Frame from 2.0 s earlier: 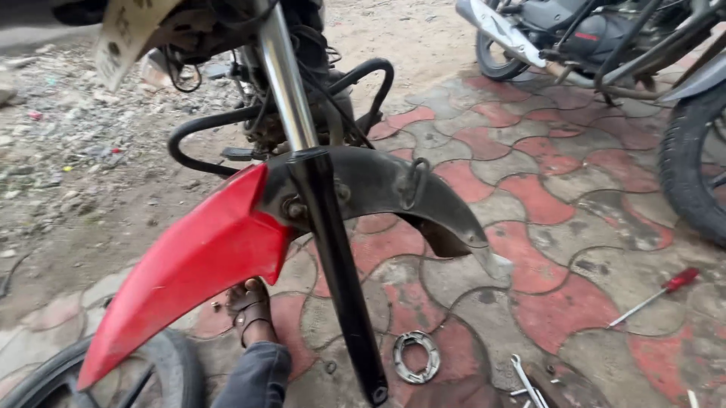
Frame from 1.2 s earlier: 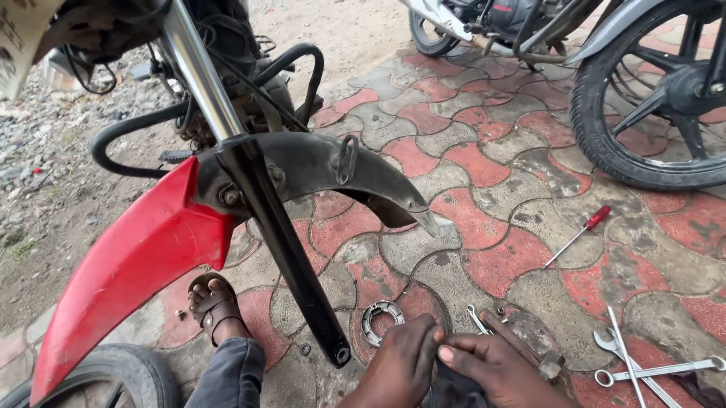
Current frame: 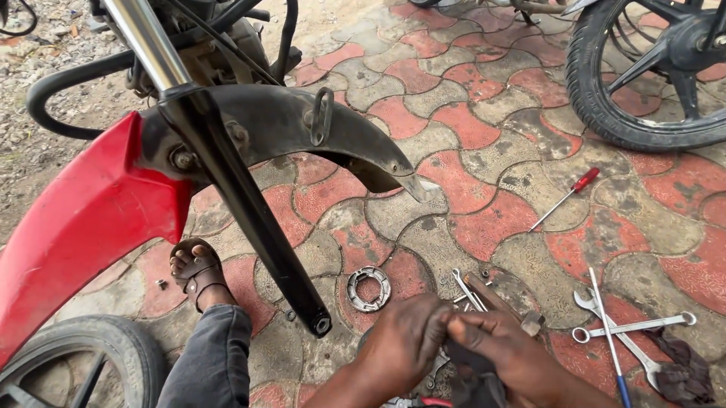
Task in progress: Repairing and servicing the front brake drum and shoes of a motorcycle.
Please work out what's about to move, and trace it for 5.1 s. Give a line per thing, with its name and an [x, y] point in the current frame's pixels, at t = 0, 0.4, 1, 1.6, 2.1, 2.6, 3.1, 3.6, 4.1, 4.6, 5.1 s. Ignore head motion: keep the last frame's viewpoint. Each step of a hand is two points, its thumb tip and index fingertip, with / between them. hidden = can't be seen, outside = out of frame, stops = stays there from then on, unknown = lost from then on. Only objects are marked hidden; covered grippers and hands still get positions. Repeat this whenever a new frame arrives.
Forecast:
dark grey cleaning rag: [471, 372] [458, 343] [462, 332] [465, 320] [434, 309] [469, 306] [445, 332] [447, 360] [480, 306] [488, 331] [457, 286]
left hand: [449, 311]/[442, 324] [451, 289]/[446, 297] [440, 259]/[435, 277] [402, 282]/[408, 311] [413, 294]/[417, 323] [410, 304]/[410, 329] [423, 311]/[420, 323] [435, 339]/[417, 340] [416, 311]/[416, 339] [408, 290]/[404, 313] [410, 286]/[430, 306]
right hand: [450, 333]/[440, 335] [452, 319]/[446, 319] [443, 330]/[440, 324] [486, 283]/[485, 267] [434, 314]/[427, 286] [422, 339]/[415, 306] [427, 338]/[424, 322] [450, 358]/[433, 365] [428, 351]/[425, 324] [484, 271]/[491, 288] [466, 270]/[461, 249]

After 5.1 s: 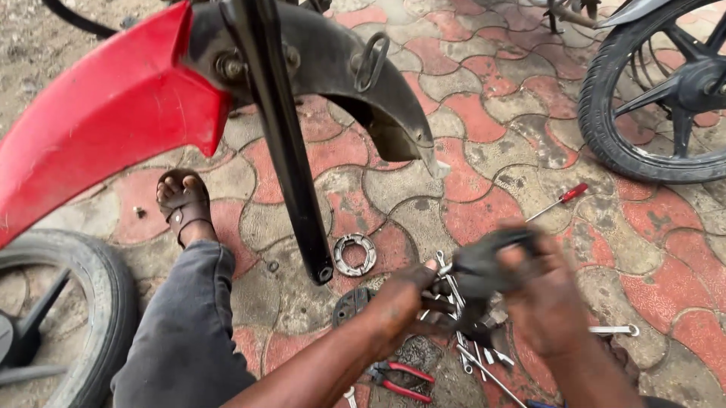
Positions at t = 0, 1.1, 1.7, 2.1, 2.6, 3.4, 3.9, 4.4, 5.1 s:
small metal brake cam pin: [444, 271] [436, 251] [436, 250] [437, 277] hidden hidden hidden hidden [445, 293]
dark grey cleaning rag: [483, 272] [530, 195] [477, 251] [451, 286] [446, 316] [445, 321] [450, 325] [441, 323] [458, 341]
left hand: [430, 264]/[446, 287] [416, 245]/[425, 271] [415, 240]/[424, 271] [429, 257]/[429, 274] [424, 269]/[429, 284] [433, 279]/[443, 305] [441, 281]/[437, 305] [443, 277]/[427, 285] [453, 289]/[435, 296]
right hand: [497, 257]/[493, 237] [561, 253]/[508, 226] [491, 270]/[484, 257] [485, 274]/[480, 263] [444, 323]/[442, 279] [443, 315]/[444, 298] [447, 298]/[443, 288] [458, 297]/[440, 290] [448, 312]/[443, 303]

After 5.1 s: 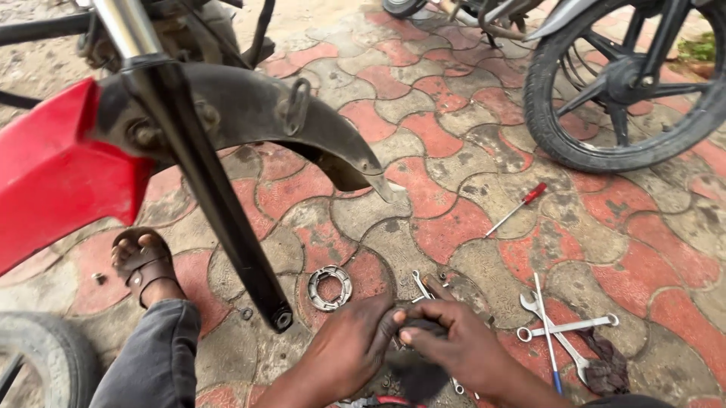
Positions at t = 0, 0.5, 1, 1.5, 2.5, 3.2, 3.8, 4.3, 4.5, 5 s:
small metal brake cam pin: [399, 316] [402, 312] [405, 307] [407, 303] [405, 300] [383, 293] [388, 300] hidden hidden hidden
dark grey cleaning rag: [420, 363] [442, 370] [424, 323] [474, 348] [468, 319] [457, 337] [405, 309] [379, 347] [387, 349] [399, 378]
left hand: [402, 313]/[389, 322] [416, 310]/[409, 316] [412, 298]/[405, 320] [393, 290]/[390, 315] [381, 280]/[381, 317] [364, 276]/[367, 308] [371, 285]/[371, 312] [375, 292]/[387, 318] [376, 300]/[384, 327] [390, 308]/[384, 333]
right hand: [406, 334]/[402, 325] [418, 326]/[411, 334] [415, 338]/[409, 327] [458, 271]/[460, 285] [472, 285]/[478, 261] [437, 298]/[439, 315] [431, 307]/[424, 299] [393, 334]/[386, 307] [400, 338]/[392, 311] [396, 341]/[392, 336]

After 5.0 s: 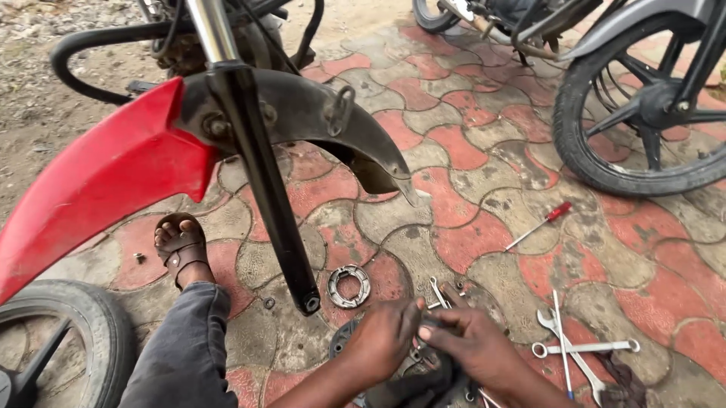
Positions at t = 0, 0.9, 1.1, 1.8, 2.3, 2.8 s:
small metal brake cam pin: hidden [456, 307] [438, 311] [456, 301] [451, 312] [471, 309]
dark grey cleaning rag: [425, 368] [436, 349] [425, 333] [425, 310] [421, 329] [423, 322]
left hand: [423, 299]/[415, 324] [418, 284]/[438, 302] [419, 286]/[428, 304] [436, 303]/[441, 284] [435, 290]/[433, 281] [427, 283]/[430, 279]
right hand: [424, 333]/[420, 329] [439, 331]/[428, 292] [444, 320]/[441, 303] [463, 309]/[456, 305] [443, 326]/[441, 324] [465, 318]/[455, 311]

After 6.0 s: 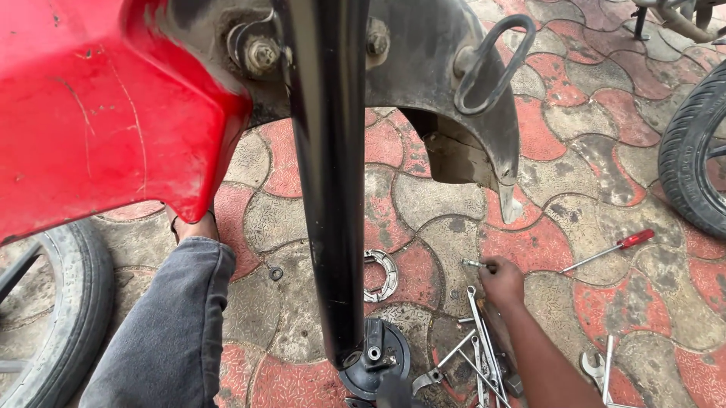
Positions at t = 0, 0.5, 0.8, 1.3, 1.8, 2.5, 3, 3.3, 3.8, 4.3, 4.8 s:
round black brake backing plate: [375, 358] [375, 358] [375, 358] [375, 358] [375, 358] [375, 358] [380, 363] [398, 369] outside outside outside
right hand: [480, 269]/[483, 263] [482, 274]/[483, 267] [472, 371]/[467, 357] outside/[551, 392] outside [554, 407]/[564, 389] outside outside outside outside [413, 399]/[424, 373]

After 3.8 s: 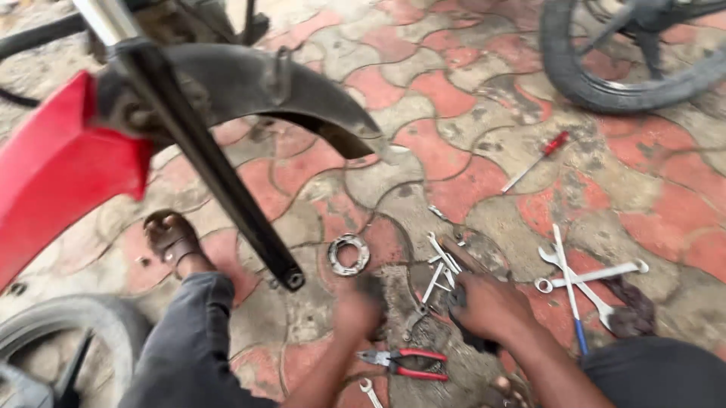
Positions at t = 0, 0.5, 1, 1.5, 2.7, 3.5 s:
dark grey cleaning rag: [467, 320] [456, 362] [455, 330] stops
round black brake backing plate: [370, 300] [371, 292] [366, 273] [358, 285] [377, 282] [378, 284]
left hand: [376, 304]/[383, 276] [348, 268]/[363, 271] [330, 246]/[375, 247] [333, 248]/[378, 250] [350, 260]/[382, 259] [352, 257]/[390, 254]
right hand: [455, 305]/[458, 282] [450, 342]/[445, 336] [418, 327]/[422, 305] [418, 271]/[420, 268] [377, 318]/[383, 314] [389, 304]/[393, 303]

